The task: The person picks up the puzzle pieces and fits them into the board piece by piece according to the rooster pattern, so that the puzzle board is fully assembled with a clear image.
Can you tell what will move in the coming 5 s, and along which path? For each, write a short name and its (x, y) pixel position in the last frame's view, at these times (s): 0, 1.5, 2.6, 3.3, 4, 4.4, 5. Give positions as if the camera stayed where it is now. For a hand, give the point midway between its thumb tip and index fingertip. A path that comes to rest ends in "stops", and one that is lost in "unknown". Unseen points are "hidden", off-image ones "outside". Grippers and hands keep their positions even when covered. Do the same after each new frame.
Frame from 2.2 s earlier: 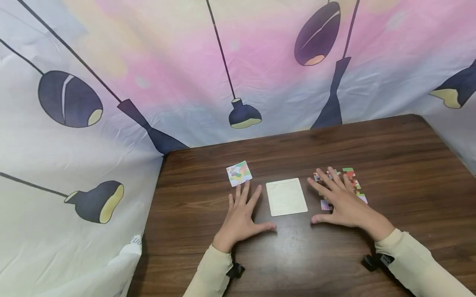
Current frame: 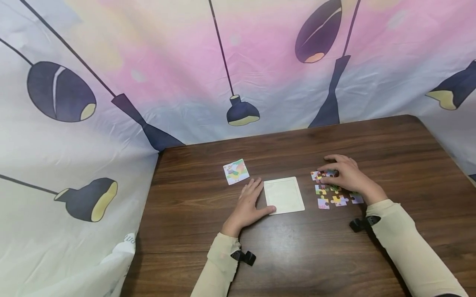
lilac and pink corner puzzle piece: (316, 177) (300, 175) (275, 188) stops
right hand: (315, 177) (298, 174) (272, 187) (271, 187) (269, 188) (269, 185) (294, 176)

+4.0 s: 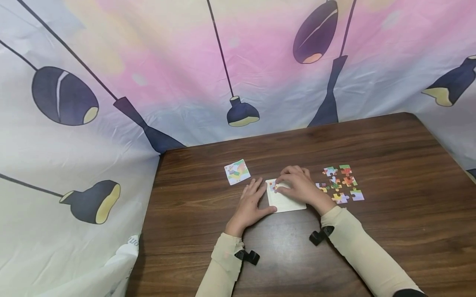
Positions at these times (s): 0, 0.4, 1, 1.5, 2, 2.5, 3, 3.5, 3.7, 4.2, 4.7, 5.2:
light blue edge puzzle piece: (329, 171) (329, 171) (329, 171) (329, 171) (329, 171) (329, 171) (329, 172) (329, 172) (329, 172) (323, 173) (310, 175) (295, 178)
right hand: (270, 188) (270, 185) (295, 175) (326, 165) (334, 166) (332, 171) (330, 172) (331, 172) (330, 172) (325, 173) (311, 176) (296, 180)

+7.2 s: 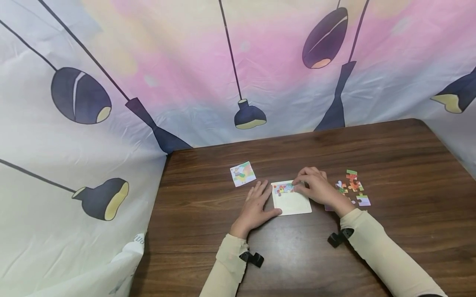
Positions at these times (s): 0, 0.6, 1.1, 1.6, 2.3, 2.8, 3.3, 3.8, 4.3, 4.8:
green and red corner puzzle piece: (352, 175) (352, 175) (352, 175) (352, 175) (351, 174) (348, 172) (348, 172) (348, 171) (345, 171) (330, 173)
right hand: (288, 188) (283, 189) (280, 189) (308, 175) (347, 176) (348, 170) (347, 171) (348, 171) (344, 171) (330, 173)

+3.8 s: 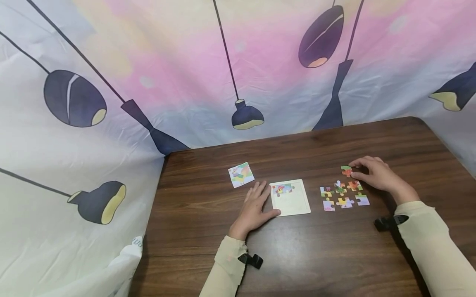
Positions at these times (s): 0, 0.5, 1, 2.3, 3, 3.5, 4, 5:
green and red corner puzzle piece: (347, 171) (343, 171) (329, 173) (298, 188) stops
right hand: (347, 170) (342, 170) (328, 173) (294, 186) (293, 186) (293, 187) (293, 188) (321, 181)

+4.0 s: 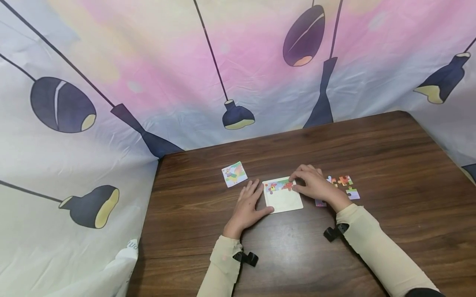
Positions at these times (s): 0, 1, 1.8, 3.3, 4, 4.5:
lilac, green and yellow edge puzzle piece: (317, 188) (317, 188) (315, 187) (314, 184) (312, 183) (307, 184)
right hand: (285, 185) (312, 177) (314, 186) (315, 182) (313, 182) (308, 183)

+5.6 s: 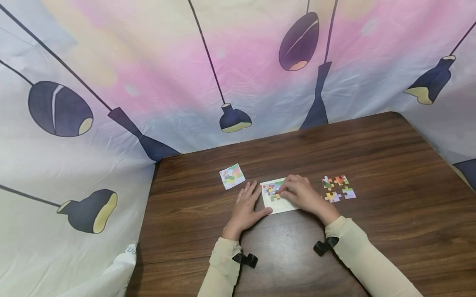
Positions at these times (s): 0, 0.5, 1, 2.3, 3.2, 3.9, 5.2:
right hand: (274, 195) (269, 197) (265, 199) (278, 186) (324, 180) stops

